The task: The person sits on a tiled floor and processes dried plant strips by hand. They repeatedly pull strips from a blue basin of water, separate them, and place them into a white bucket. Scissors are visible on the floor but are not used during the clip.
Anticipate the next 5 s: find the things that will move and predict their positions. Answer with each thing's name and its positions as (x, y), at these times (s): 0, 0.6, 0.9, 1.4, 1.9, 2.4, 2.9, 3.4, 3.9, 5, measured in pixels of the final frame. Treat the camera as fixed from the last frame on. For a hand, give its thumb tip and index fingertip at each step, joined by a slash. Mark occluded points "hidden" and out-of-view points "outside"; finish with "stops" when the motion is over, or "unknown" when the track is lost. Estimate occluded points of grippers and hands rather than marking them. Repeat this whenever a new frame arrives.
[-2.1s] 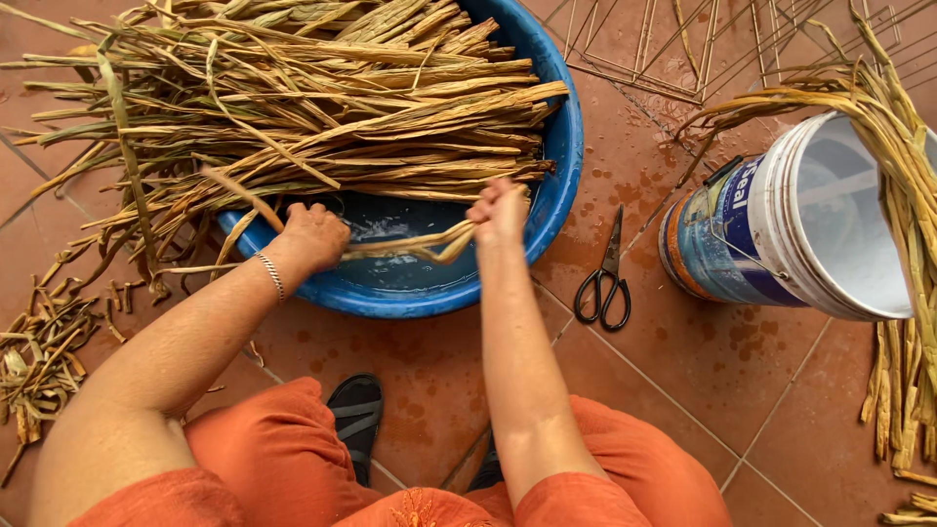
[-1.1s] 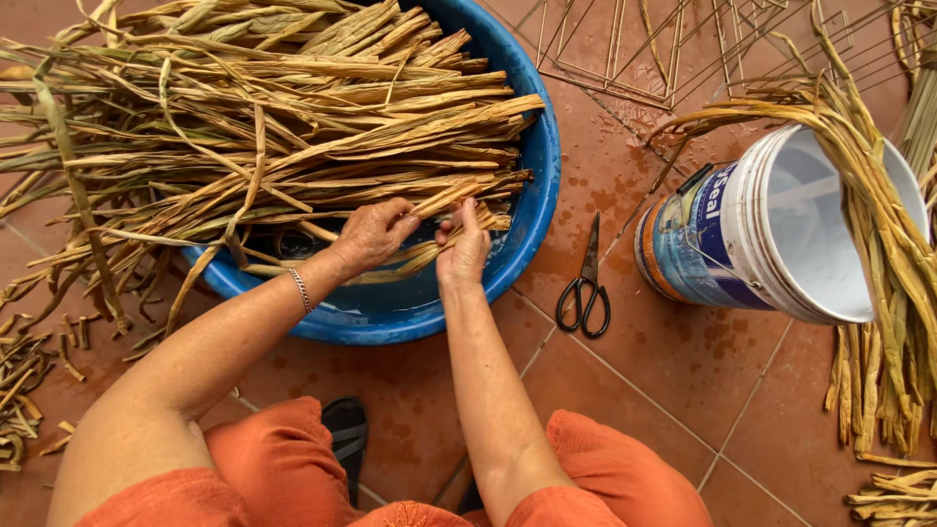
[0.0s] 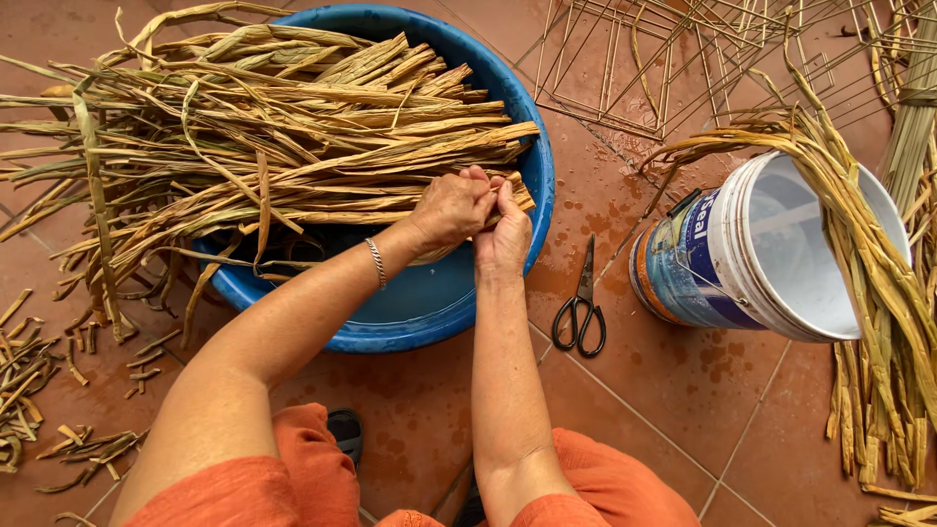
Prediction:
bunch of dried tan plant strips: (457, 234) (490, 226) (464, 229) (415, 204) (415, 223) (400, 204) (412, 225) (416, 233) (409, 222) (408, 216)
left hand: (494, 195)/(484, 205) (475, 233)/(461, 249) (413, 214)/(417, 214) (374, 188)/(376, 175) (383, 225)/(381, 233) (366, 194)/(365, 188) (404, 226)/(409, 211) (417, 239)/(420, 214) (402, 204)/(403, 206) (386, 217)/(384, 225)
right hand: (510, 183)/(494, 181) (594, 167)/(589, 161) (573, 166)/(559, 170) (448, 212)/(448, 219) (453, 207)/(455, 213) (431, 214)/(425, 224) (428, 219)/(425, 217) (426, 220)/(422, 215) (412, 217)/(413, 227) (427, 204)/(429, 201)

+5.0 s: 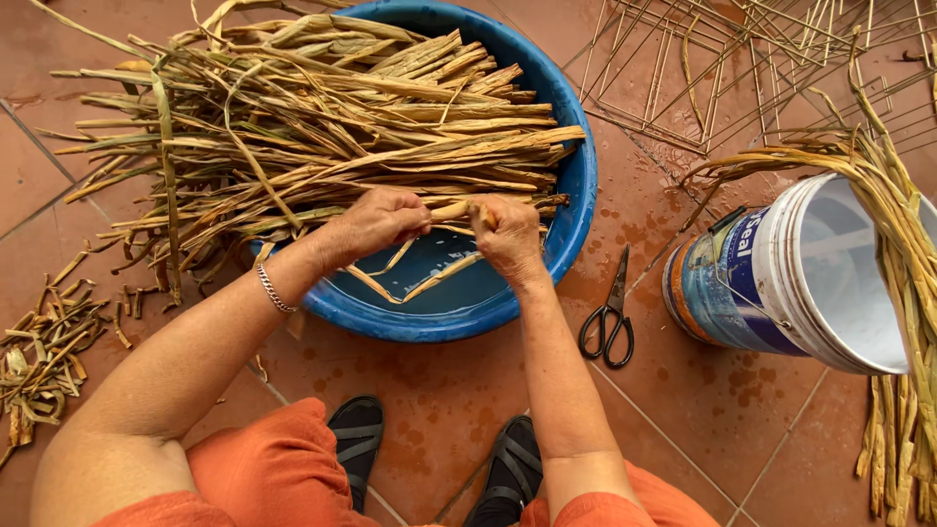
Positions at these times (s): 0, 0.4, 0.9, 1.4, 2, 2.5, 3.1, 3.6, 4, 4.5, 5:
bunch of dried tan plant strips: (445, 214) (439, 198) (448, 223) (451, 227) (465, 266) (478, 298) (498, 262) (508, 259) (467, 280) (453, 282) (461, 286)
left hand: (423, 213)/(421, 221) (422, 194)/(412, 184) (444, 234)/(450, 210) (444, 224)/(443, 213) (408, 259)/(404, 249) (461, 258)/(465, 255) (501, 257)/(492, 262) (461, 276)/(447, 274) (410, 247)/(412, 246) (438, 218)/(436, 217) (426, 264)/(429, 264)
right hand: (466, 203)/(468, 200) (458, 211)/(455, 206) (454, 212)/(456, 209) (446, 222)/(444, 213) (545, 195)/(542, 195) (507, 245)/(508, 245) (537, 231)/(521, 228) (670, 241)/(661, 240) (536, 230)/(532, 244) (525, 248)/(518, 246) (508, 233)/(506, 231)

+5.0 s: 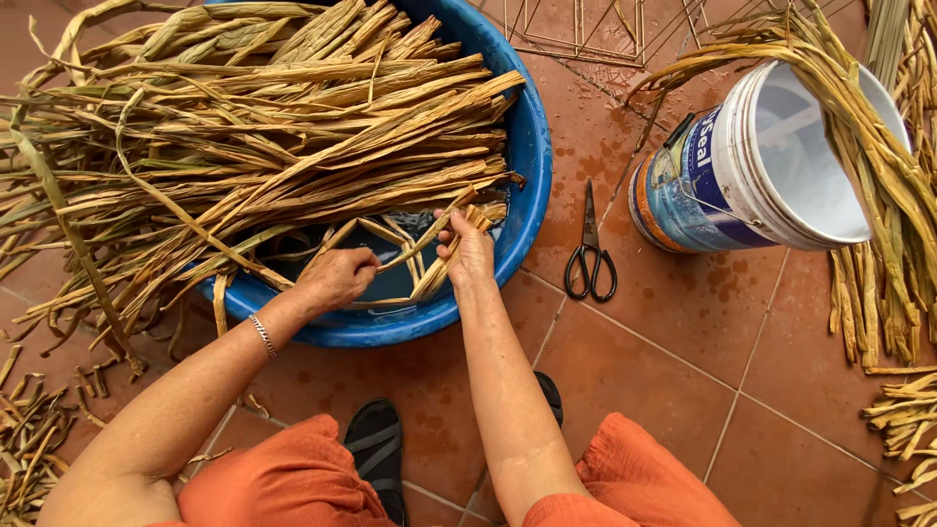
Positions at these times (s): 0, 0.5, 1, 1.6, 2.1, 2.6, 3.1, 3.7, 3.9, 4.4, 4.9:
bunch of dried tan plant strips: (420, 278) (409, 271) (442, 245) (421, 281) (417, 269) (432, 272) (432, 274) (447, 236) (444, 237) (392, 271) (406, 269)
left hand: (377, 266)/(381, 264) (424, 227)/(420, 240) (419, 259)/(407, 263) (311, 273)/(313, 270) (413, 221)/(429, 201) (429, 190)/(414, 203) (450, 225)/(440, 234) (386, 258)/(369, 264) (367, 260)/(356, 263) (302, 270)/(301, 272) (323, 286)/(322, 284)
right hand: (454, 211)/(452, 210) (433, 211)/(414, 208) (529, 178)/(525, 180) (490, 202)/(486, 209) (472, 207)/(470, 211) (446, 194)/(454, 199) (466, 187)/(460, 197) (586, 140)/(577, 146) (595, 149)/(578, 160) (474, 197)/(466, 211) (468, 187)/(471, 198)

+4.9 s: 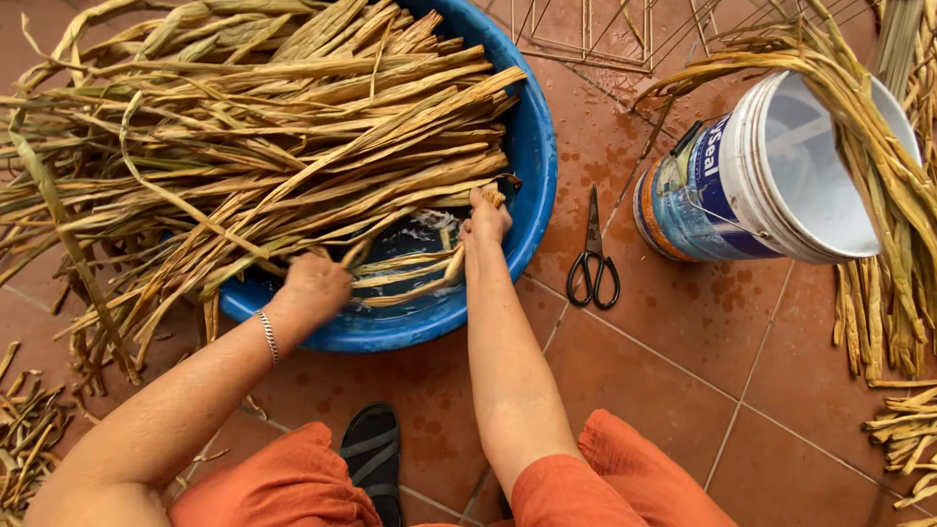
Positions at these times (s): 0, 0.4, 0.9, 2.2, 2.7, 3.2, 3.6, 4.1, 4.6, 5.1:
bunch of dried tan plant strips: (413, 271) (432, 252) (446, 242) (493, 189) (519, 185) (533, 164) (536, 196) (555, 164) (493, 189) (453, 222)
left hand: (331, 287)/(330, 285) (371, 242)/(368, 193) (443, 208)/(448, 192) (463, 222)/(463, 228) (422, 253)/(418, 258) (363, 230)/(356, 234) (395, 238)/(393, 195) (536, 216)/(537, 199) (462, 241)/(463, 232) (438, 259)/(420, 259)
right hand: (477, 189)/(479, 199) (525, 186)/(526, 196) (502, 185)/(496, 194) (720, 14)/(701, 16) (842, 13)/(821, 14) outside outside outside (711, 19)/(705, 27) (463, 244)/(419, 201)

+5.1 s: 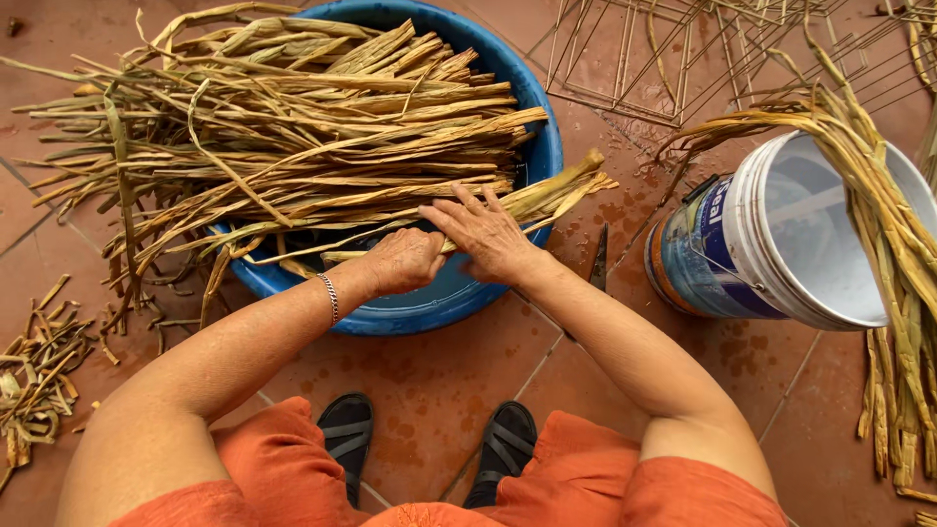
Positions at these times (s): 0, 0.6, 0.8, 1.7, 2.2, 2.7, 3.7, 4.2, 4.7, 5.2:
bunch of dried tan plant strips: (461, 227) (446, 211) (438, 208) (412, 255) (420, 225) (440, 204) (420, 255) (422, 222) (374, 207) (345, 258)
left hand: (441, 258)/(426, 256) (382, 243)/(375, 244) (362, 241)/(359, 247) (338, 274)/(329, 264) (425, 241)/(426, 215) (372, 243)/(371, 248) (318, 271)/(320, 271) (423, 238)/(422, 221) (322, 216)/(310, 209) (277, 258)/(271, 227)
right hand: (468, 249)/(433, 202) (530, 189)/(546, 194) (530, 191)/(536, 186) (458, 245)/(458, 243) (452, 222)/(437, 220) (546, 175)/(545, 163) (468, 236)/(468, 233) (443, 223)/(430, 217) (438, 228)/(435, 205) (436, 264)/(433, 260)

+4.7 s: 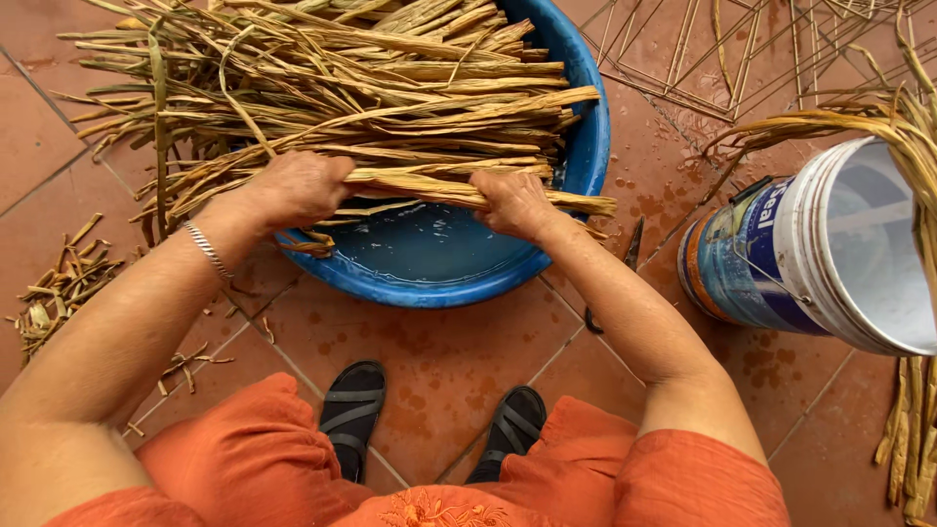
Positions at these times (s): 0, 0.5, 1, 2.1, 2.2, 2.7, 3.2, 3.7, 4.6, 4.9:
bunch of dried tan plant strips: (410, 186) (374, 236) (337, 227) (420, 203) (444, 190) (483, 178) (492, 185) (506, 169) stops
left hand: (356, 192)/(343, 183) (306, 233)/(301, 200) (425, 254)/(434, 187) (452, 193)/(449, 197) (469, 196)/(471, 190) (514, 192)/(504, 199) (509, 205)/(501, 195) (529, 176)/(517, 193) (518, 163)/(517, 181) (517, 172)/(503, 198)
right hand: (475, 212)/(474, 187) (466, 247)/(463, 242) (457, 234)/(457, 224) (518, 128)/(496, 104) (487, 141)/(472, 120) (558, 53)/(527, 91) (540, 58)/(533, 108) (566, 41)/(550, 92) (565, 42)/(548, 87) (598, 24)/(577, 68)

